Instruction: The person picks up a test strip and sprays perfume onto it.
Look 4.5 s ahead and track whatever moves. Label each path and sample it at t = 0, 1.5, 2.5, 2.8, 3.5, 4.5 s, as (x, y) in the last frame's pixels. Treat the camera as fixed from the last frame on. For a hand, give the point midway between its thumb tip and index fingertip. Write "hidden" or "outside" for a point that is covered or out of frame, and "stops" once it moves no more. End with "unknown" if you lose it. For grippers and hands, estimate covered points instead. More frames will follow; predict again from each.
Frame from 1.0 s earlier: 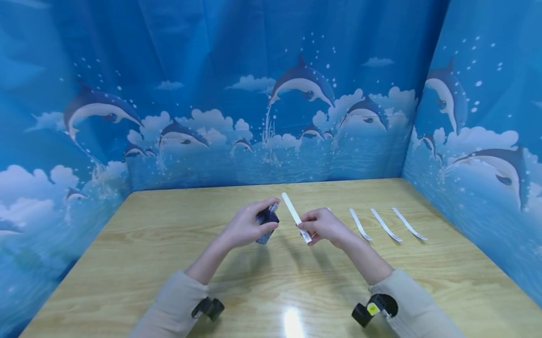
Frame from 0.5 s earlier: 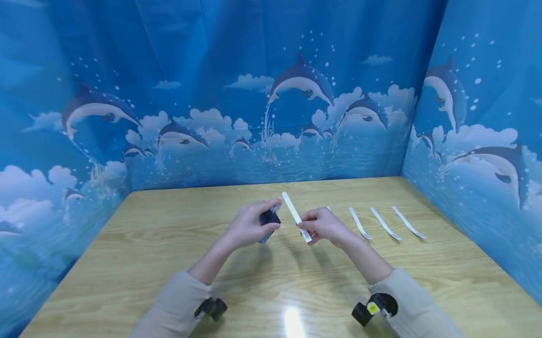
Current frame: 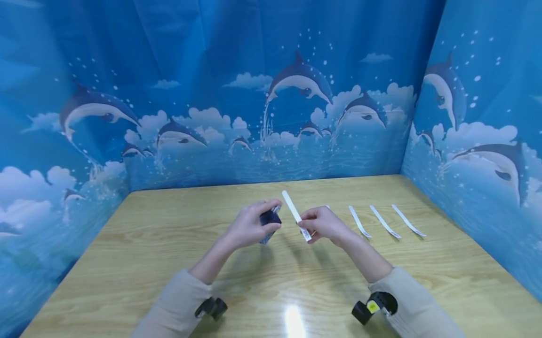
dark perfume bottle: (269, 223) (235, 210) (208, 213) (199, 214) (201, 227) (194, 233)
white paper test strip: (296, 216) (313, 200) (306, 204) (303, 207) (307, 219) (306, 219)
left hand: (282, 215) (233, 198) (207, 202) (197, 204) (200, 218) (194, 229)
right hand: (297, 225) (314, 208) (307, 212) (305, 216) (310, 225) (308, 227)

